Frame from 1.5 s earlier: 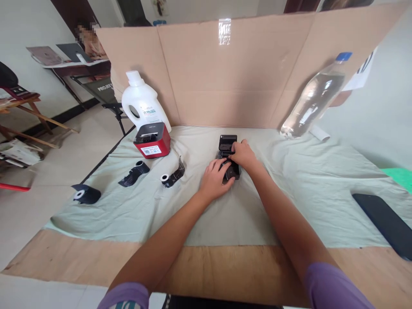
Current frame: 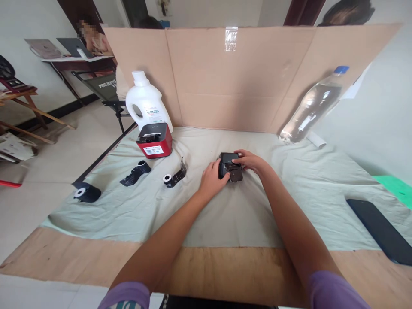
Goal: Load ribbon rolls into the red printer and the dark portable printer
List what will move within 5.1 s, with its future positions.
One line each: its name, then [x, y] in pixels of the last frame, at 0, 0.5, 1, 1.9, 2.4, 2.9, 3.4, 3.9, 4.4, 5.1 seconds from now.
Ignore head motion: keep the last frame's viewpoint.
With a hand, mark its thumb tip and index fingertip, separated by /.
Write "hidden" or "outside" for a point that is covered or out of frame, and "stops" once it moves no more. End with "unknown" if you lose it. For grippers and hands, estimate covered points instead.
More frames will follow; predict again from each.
dark portable printer: [230, 167] [229, 167] [236, 158] [299, 156] stops
red printer with black lid: [154, 141] [154, 141] [154, 141] [154, 141] [156, 139] [158, 140] [210, 124] [233, 158] [232, 160] [232, 162]
left hand: [227, 173]/[221, 159] [230, 185]/[223, 156] [238, 174]/[231, 152] [295, 169]/[286, 149] [139, 126]/[130, 121] [140, 136]/[146, 137] [189, 124]/[193, 118] [225, 166]/[219, 149] [225, 168]/[219, 153] [226, 171]/[222, 163]

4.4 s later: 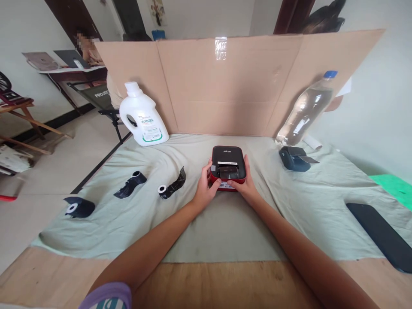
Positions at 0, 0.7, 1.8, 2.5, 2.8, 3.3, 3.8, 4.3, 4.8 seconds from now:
black ribbon roll: hidden hidden hidden hidden hidden hidden hidden [225, 159] [209, 157]
left hand: [220, 178]/[214, 162] [222, 181]/[217, 172] [221, 182]/[218, 175] [221, 181]/[218, 176] [220, 182]/[218, 176] [222, 185]/[218, 170] [221, 186]/[217, 166] [220, 186]/[218, 166] [199, 158]/[201, 150]
right hand: [227, 181]/[246, 154] [230, 182]/[245, 156] [234, 179]/[240, 166] [233, 179]/[240, 163] [234, 179]/[243, 157] [247, 171]/[241, 158] [230, 163]/[224, 163] [225, 168]/[223, 164] [202, 160]/[204, 154]

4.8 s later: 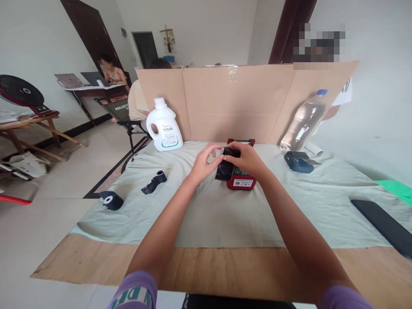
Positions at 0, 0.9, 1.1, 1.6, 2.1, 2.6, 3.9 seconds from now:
black ribbon roll: [188, 187] [188, 187] [188, 188] [187, 188] [187, 188] [188, 184] [232, 155]
black ribbon roll: [228, 155] [207, 156] [182, 157] [171, 157] [177, 159] stops
left hand: [221, 155]/[223, 148] [205, 151]/[205, 149] [182, 150]/[181, 151] [174, 153]/[171, 154] [161, 166]/[157, 167] [191, 188]/[187, 186] [236, 156]/[234, 150]
right hand: [225, 156]/[225, 152] [219, 154]/[217, 147] [203, 180]/[196, 177] [202, 185]/[195, 182] [202, 183]/[197, 179] [208, 178]/[205, 175] [240, 152]/[237, 153]

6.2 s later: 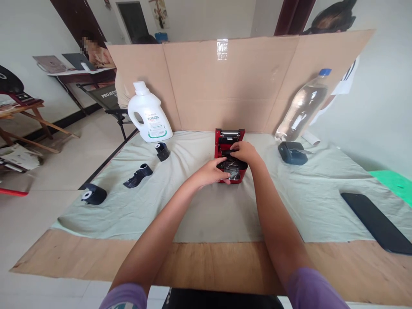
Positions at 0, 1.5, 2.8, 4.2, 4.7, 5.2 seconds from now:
red printer with black lid: [230, 163] [231, 161] [231, 162] [229, 162] [157, 142] [154, 145]
black ribbon roll: [162, 152] [162, 152] [162, 150] [148, 179] stops
left hand: [234, 175]/[226, 158] [220, 166]/[219, 154] [159, 146]/[155, 143] [219, 159]/[222, 153] [142, 138]/[149, 135] unknown
right hand: [233, 155]/[230, 151] [241, 155]/[240, 143] [243, 156]/[241, 147] [230, 176]/[234, 157] unknown

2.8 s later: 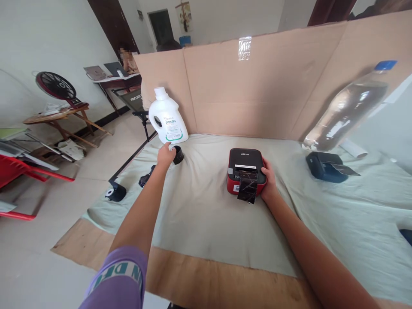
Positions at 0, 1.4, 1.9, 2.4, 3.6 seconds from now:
red printer with black lid: [246, 173] [244, 174] [172, 147] [169, 149] [169, 149]
black ribbon roll: [176, 154] [162, 183] stops
black ribbon roll: [147, 177] [147, 177] [147, 177] [147, 177] [138, 186]
left hand: [174, 150]/[171, 146] [233, 170]/[236, 163] [159, 143]/[165, 140] unknown
right hand: [261, 168]/[259, 157] [244, 190]/[250, 169] unknown

